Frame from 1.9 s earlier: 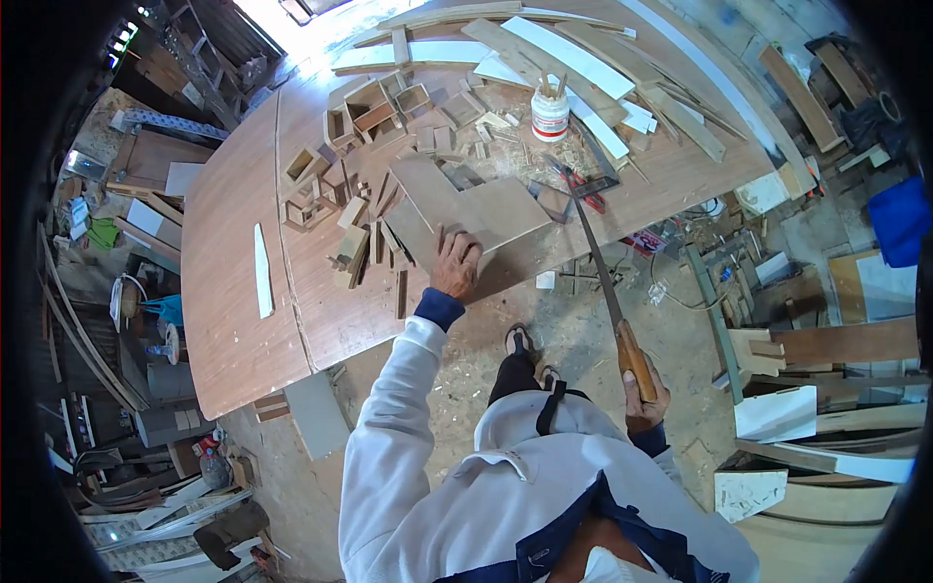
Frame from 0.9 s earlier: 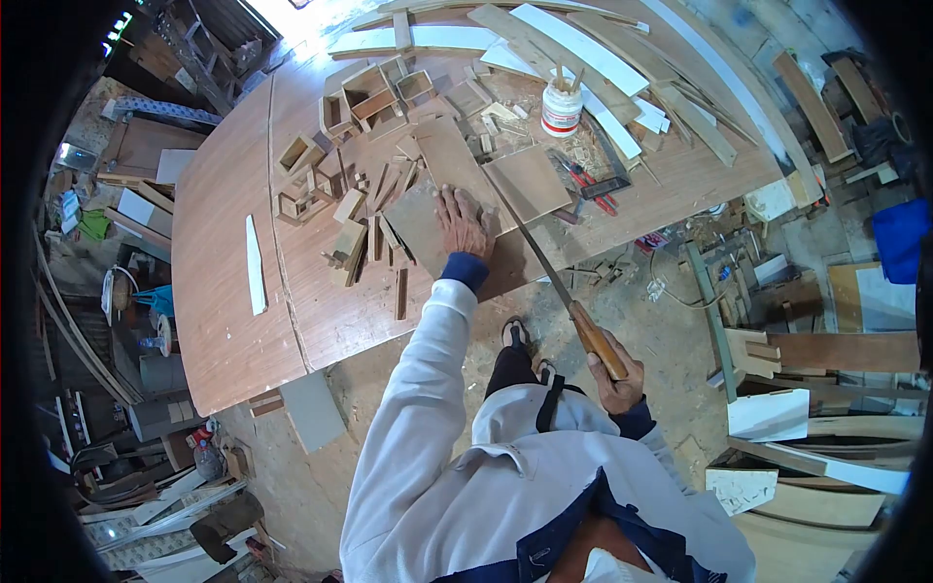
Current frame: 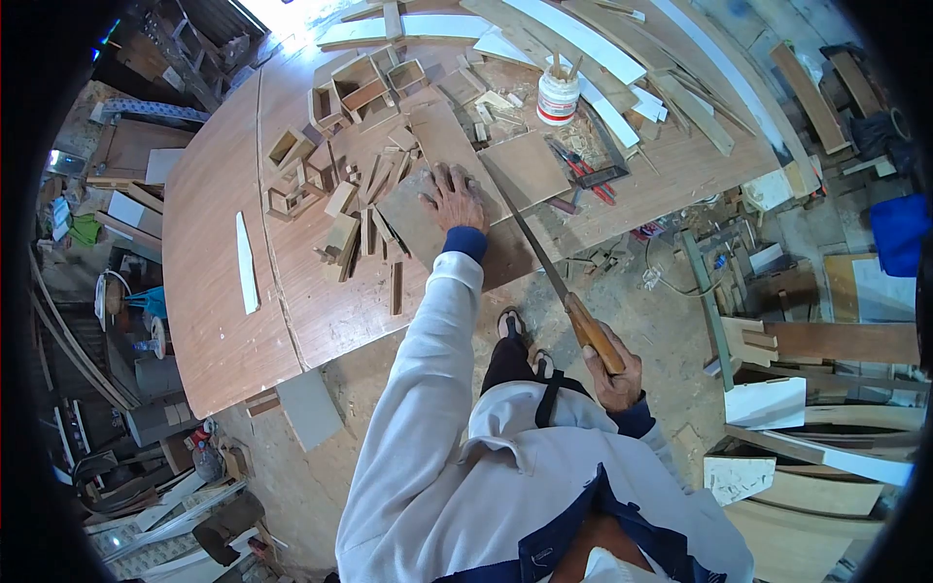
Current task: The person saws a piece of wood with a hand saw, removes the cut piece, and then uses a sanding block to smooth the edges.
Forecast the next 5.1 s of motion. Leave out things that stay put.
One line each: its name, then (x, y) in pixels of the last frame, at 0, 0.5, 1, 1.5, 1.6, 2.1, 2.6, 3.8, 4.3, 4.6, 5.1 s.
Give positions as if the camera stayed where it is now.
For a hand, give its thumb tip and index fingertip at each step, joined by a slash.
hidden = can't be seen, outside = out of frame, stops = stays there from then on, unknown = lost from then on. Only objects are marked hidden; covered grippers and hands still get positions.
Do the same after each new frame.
hand saw with wooden handle: (554, 277) (514, 216) (513, 217) (508, 213) (512, 213) (538, 260) (545, 267) (539, 254) (539, 253) (518, 218) (527, 242)
right hand: (589, 350)/(598, 324) (554, 294)/(565, 268) (551, 292)/(560, 267) (544, 286)/(550, 255) (549, 292)/(556, 254) (565, 343)/(581, 304) (580, 342)/(591, 311) (581, 335)/(589, 301) (581, 326)/(587, 293) (559, 297)/(566, 265) (570, 319)/(576, 287)

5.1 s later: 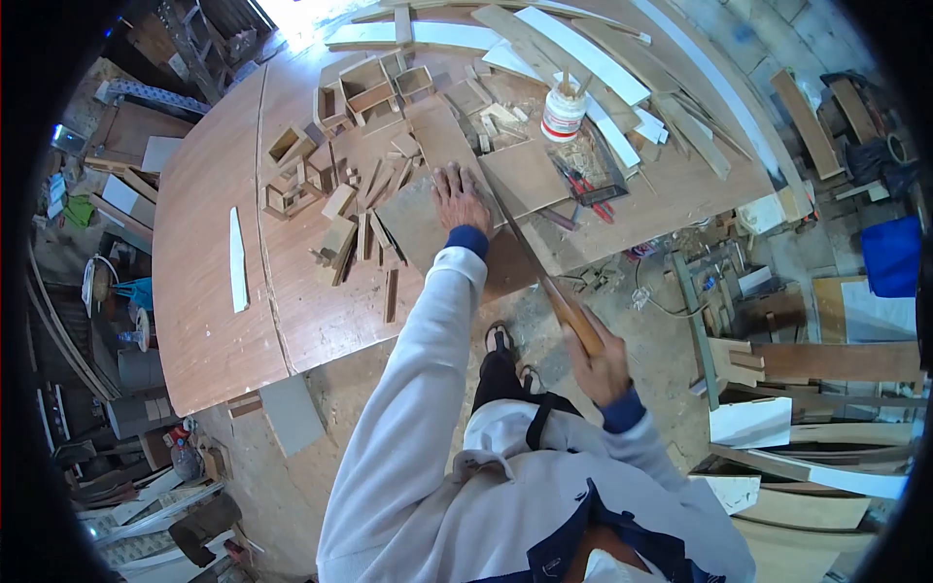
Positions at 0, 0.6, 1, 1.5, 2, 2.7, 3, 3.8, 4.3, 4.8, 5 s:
hand saw with wooden handle: (531, 255) (536, 253) (543, 268) (515, 219) (524, 233) (526, 241) (533, 255) (573, 293) (558, 290) (557, 294) (549, 282)
right hand: (570, 333)/(577, 302) (573, 326)/(580, 293) (581, 341)/(588, 309) (556, 301)/(563, 272) (558, 308)/(566, 275) (562, 326)/(572, 292) (567, 336)/(575, 306) (602, 385)/(611, 359) (589, 363)/(597, 338) (586, 376)/(599, 347) (574, 363)/(588, 331)

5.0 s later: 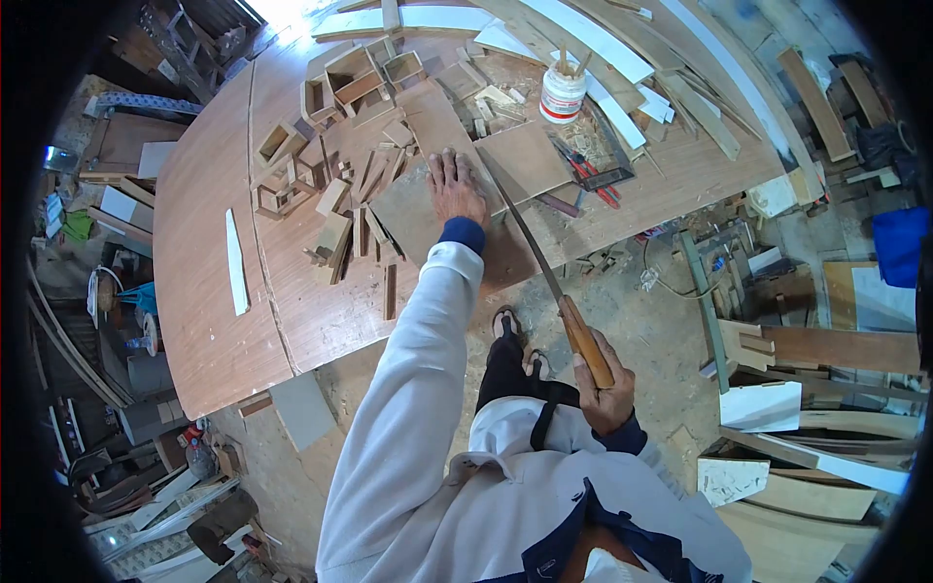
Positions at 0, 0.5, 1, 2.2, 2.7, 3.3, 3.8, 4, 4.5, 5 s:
hand saw with wooden handle: (551, 277) (529, 246) (541, 268) (545, 251) (563, 271) (529, 223) (532, 218) (531, 216) (565, 259) (545, 246)
right hand: (579, 362)/(593, 329) (566, 325)/(578, 292) (576, 351)/(590, 317) (590, 326)/(594, 295) (605, 349)/(612, 315) (577, 302)/(583, 268) (578, 286)/(581, 258) (574, 288)/(580, 256) (611, 338)/(612, 306) (592, 323)/(603, 295)

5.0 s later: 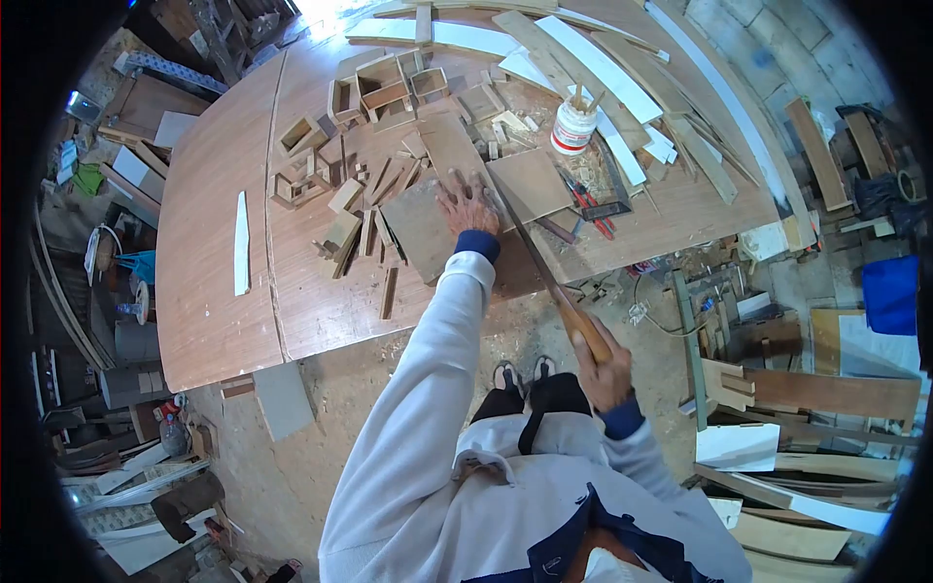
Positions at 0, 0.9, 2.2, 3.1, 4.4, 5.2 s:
hand saw with wooden handle: (541, 265) (543, 260) (536, 251) (543, 260) (556, 286) (546, 267)
right hand: (577, 340)/(589, 315) (578, 333)/(585, 308) (574, 326)/(580, 302) (582, 334)/(590, 308) (590, 362)/(602, 333) (582, 342)/(591, 318)

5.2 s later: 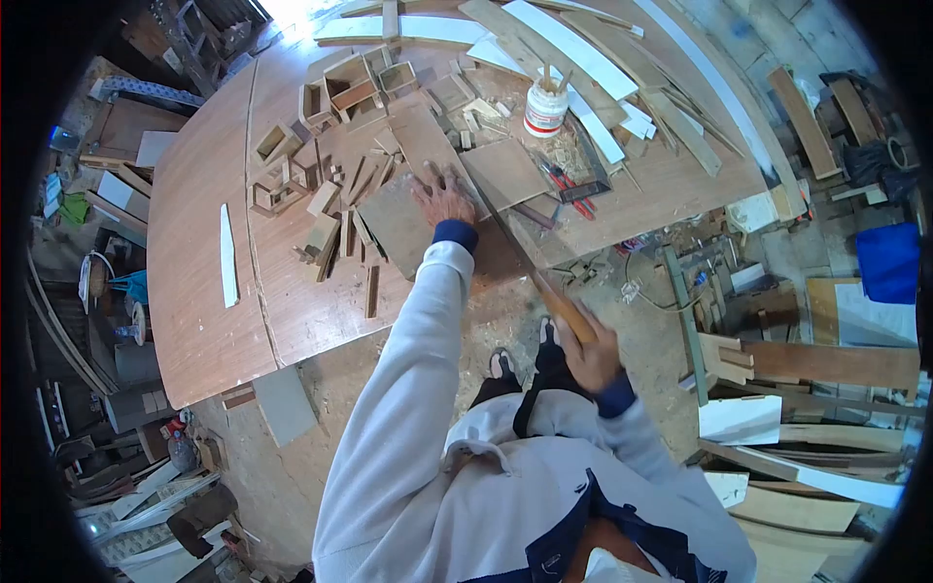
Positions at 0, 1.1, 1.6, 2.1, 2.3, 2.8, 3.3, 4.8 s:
hand saw with wooden handle: (522, 254) (513, 236) (512, 238) (544, 281) (507, 227) (509, 230) (509, 230) (538, 290)
left hand: (456, 193)/(446, 163) (430, 172)/(431, 165) (457, 181)/(441, 160) (458, 182)/(442, 162) stops
right hand: (564, 328)/(571, 302) (549, 308)/(558, 281) (550, 308)/(560, 279) (588, 353)/(595, 326) (555, 295)/(562, 273) (552, 302)/(552, 276) (549, 298)/(554, 273) (576, 368)/(584, 342)

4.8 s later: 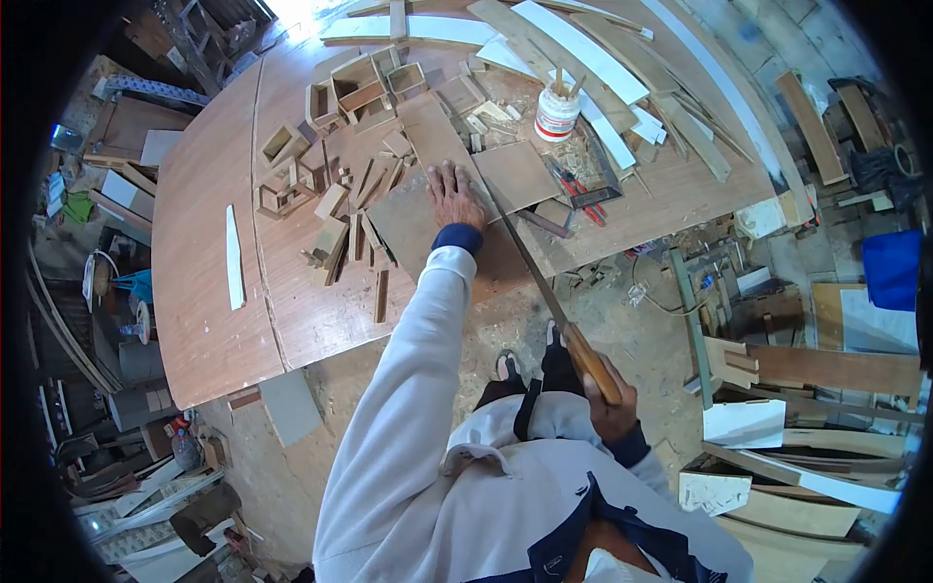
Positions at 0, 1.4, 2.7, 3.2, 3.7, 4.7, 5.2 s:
hand saw with wooden handle: (550, 299) (541, 293) (525, 261) (548, 304) (519, 240) (525, 248) (543, 291)
right hand: (587, 377)/(595, 350) (568, 372)/(577, 343) (556, 337)/(566, 310) (577, 389)/(590, 360) (551, 317)/(561, 292) (561, 327)/(573, 298) (576, 367)/(586, 339)

